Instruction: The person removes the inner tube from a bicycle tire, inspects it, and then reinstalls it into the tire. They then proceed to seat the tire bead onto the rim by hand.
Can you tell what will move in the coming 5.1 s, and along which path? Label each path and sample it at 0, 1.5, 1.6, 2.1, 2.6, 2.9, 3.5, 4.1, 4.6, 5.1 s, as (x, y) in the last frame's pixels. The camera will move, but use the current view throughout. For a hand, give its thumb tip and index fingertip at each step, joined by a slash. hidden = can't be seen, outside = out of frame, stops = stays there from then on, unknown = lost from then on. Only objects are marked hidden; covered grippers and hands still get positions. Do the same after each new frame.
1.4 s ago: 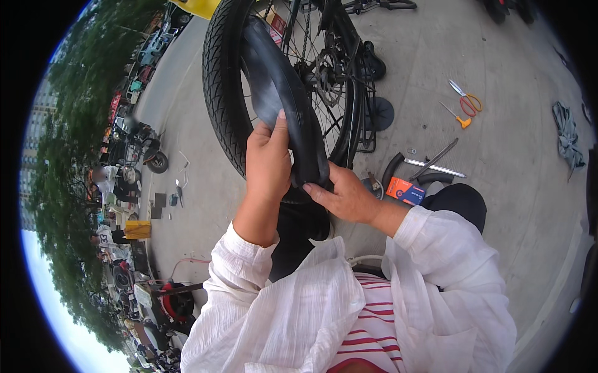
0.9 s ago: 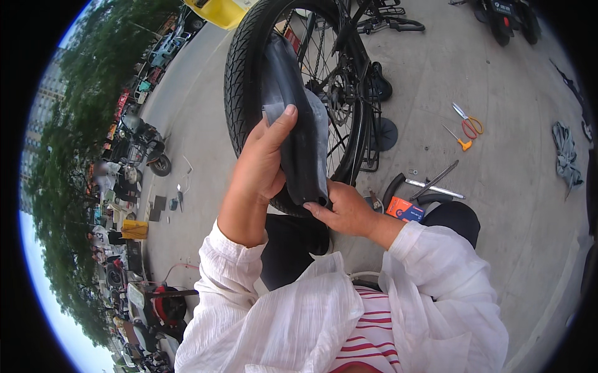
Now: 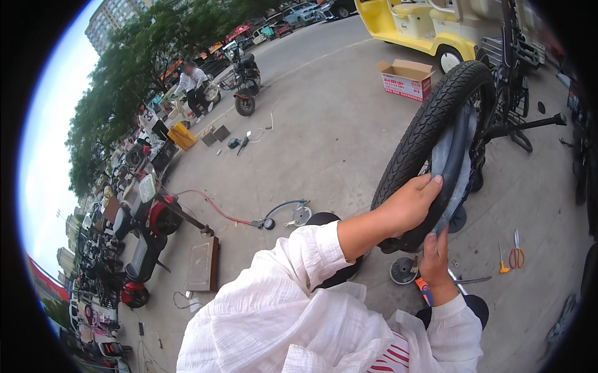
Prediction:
black rubber inner tube: (452, 173) (437, 166) (433, 173) (411, 188) (410, 199) (409, 190) (406, 195) (420, 173) (423, 174) (417, 197)
left hand: (440, 177)/(443, 194) (432, 209)/(423, 209) (424, 206)/(412, 190) (407, 174)/(398, 114) (418, 160)/(434, 104) (417, 164)/(433, 103) (421, 160)/(433, 100) (417, 161)/(436, 104) (418, 157)/(440, 98) (407, 187)/(442, 181)
right hand: (432, 232)/(431, 207) (444, 131)/(434, 135) (445, 129)/(435, 132) (437, 117)/(431, 114) (438, 113)/(430, 105) (435, 108)/(427, 101) (429, 108)/(464, 100) (443, 104)/(440, 96) (441, 104)/(439, 92) (445, 95)/(442, 85)

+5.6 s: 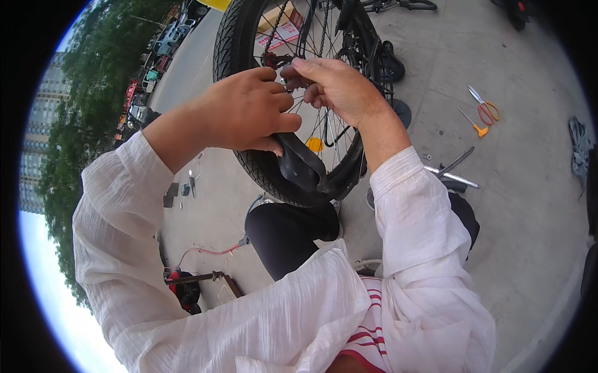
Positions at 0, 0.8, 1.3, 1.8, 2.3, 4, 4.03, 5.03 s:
black rubber inner tube: (292, 151) (291, 140) (277, 144) (270, 150) (267, 144) (288, 171) (290, 174) (250, 146)
left hand: (271, 148)/(284, 122) (273, 123)/(274, 112) (251, 115)/(262, 108) (260, 148)/(287, 146) (265, 157)/(279, 153) (262, 167)/(274, 160) (262, 167)/(272, 160) (272, 195)/(297, 169)
right hand: (296, 61)/(287, 75) (295, 162)/(303, 144) (285, 160)/(282, 153) (281, 166)/(278, 159) (282, 165)/(276, 166) (256, 116)/(248, 109) (254, 118)/(246, 109) (327, 189)/(317, 176)

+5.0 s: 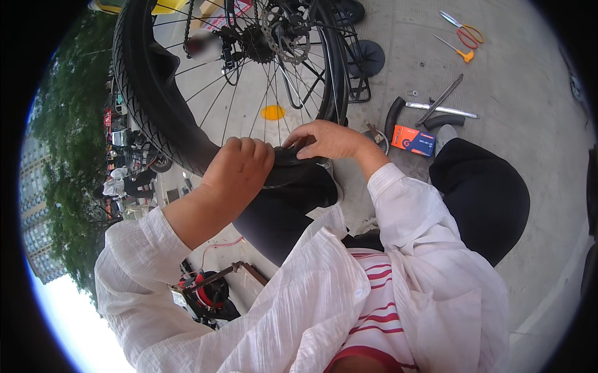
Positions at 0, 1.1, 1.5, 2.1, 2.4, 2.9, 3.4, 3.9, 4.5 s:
black rubber inner tube: (201, 142) (245, 159) (252, 159) (248, 147) (253, 148) (241, 123) (253, 138) (246, 108) (242, 117)
left hand: (240, 184)/(255, 149) (218, 178)/(232, 156) (221, 185)/(243, 149) (223, 162)/(159, 153) (251, 155)/(220, 144) (250, 155)/(223, 141) (285, 168)/(258, 153) (288, 169)/(267, 154) (287, 168)/(264, 153)
right hand: (300, 158)/(286, 147) (284, 137)/(280, 139) (277, 150)/(281, 150) (266, 148)/(257, 137) (278, 168)/(248, 137) (256, 148)/(254, 132) (279, 161)/(270, 146) (288, 151)/(287, 139) (270, 131)/(268, 116)

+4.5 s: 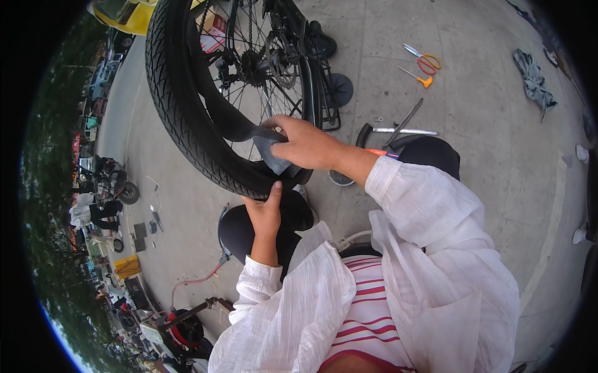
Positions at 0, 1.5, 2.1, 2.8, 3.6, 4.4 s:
black rubber inner tube: (243, 130) (220, 90) (209, 111) (209, 103) (234, 94) (210, 83)
left hand: (278, 182)/(253, 170) (186, 95)/(201, 81) (141, 74)/(182, 60) (152, 71)/(161, 71) (212, 121)/(200, 98) (245, 117)/(249, 108)
right hand: (271, 143)/(265, 131) (248, 123)/(241, 88) (225, 120)/(221, 117) (226, 146)/(225, 127) (280, 134)/(268, 121) (207, 59)/(208, 63)

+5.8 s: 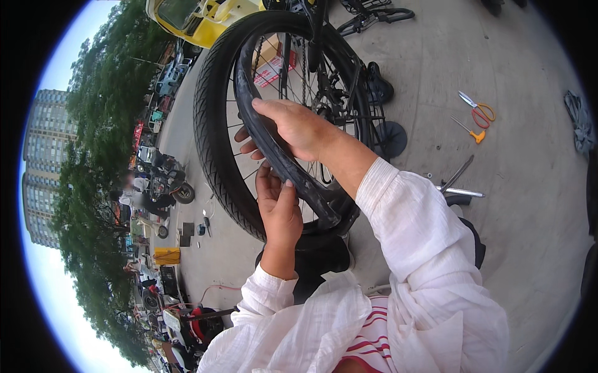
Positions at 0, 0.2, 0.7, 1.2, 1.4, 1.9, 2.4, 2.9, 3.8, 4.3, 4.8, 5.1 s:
black rubber inner tube: (269, 145) (275, 142) (271, 149) (269, 148) (262, 145) (278, 123) (272, 123) (251, 132) (234, 141) (242, 158) (246, 155) (246, 154)
left hand: (287, 179)/(270, 159) (293, 175)/(270, 156) (264, 167)/(277, 162) (285, 158)/(287, 159) (280, 161)/(274, 161) (285, 140)/(276, 140) (276, 140)/(262, 133) (260, 155)/(243, 135) (224, 135)/(195, 71) (221, 122)/(198, 58) (215, 126)/(209, 64) (227, 73)/(227, 34)
right hand: (257, 99)/(243, 120) (261, 100)/(246, 121) (253, 108)/(248, 126) (253, 103)/(244, 123) (261, 110)/(248, 130) (313, 219)/(307, 196) (297, 212)/(294, 189) (271, 137)/(259, 119) (229, 124)/(230, 95) (229, 120)/(231, 84) (214, 104)/(199, 79) (215, 104)/(201, 80)

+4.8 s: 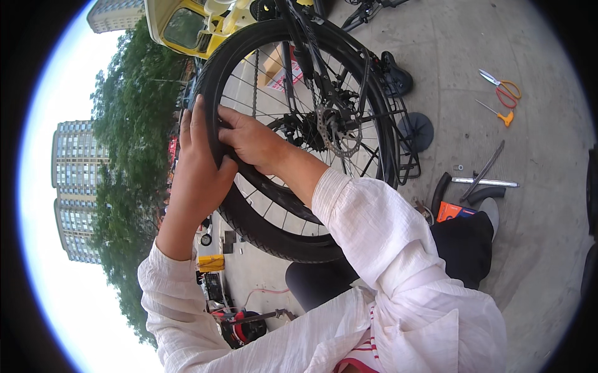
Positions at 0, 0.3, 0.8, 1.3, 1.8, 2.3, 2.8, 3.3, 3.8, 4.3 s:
black rubber inner tube: (254, 177) (254, 176) (267, 182) (270, 196) (277, 204) (296, 212) (293, 212) (291, 217) (274, 212) (282, 231)
left hand: (218, 156)/(197, 99) (217, 103)/(208, 65) (232, 45)/(229, 39) (288, 96)/(285, 82) (283, 174)/(240, 172) (280, 172)/(242, 169) (281, 171)/(245, 166) (280, 174)/(242, 166) (269, 172)/(241, 168) (262, 229)/(251, 212)
right hand: (213, 134)/(195, 113) (215, 134)/(197, 113) (226, 133)/(216, 115) (241, 172)/(234, 159) (280, 218)/(282, 211) (335, 207)/(331, 201) (316, 229)/(316, 213) (303, 211)/(311, 216) (279, 222)/(276, 212) (269, 227)/(262, 221)

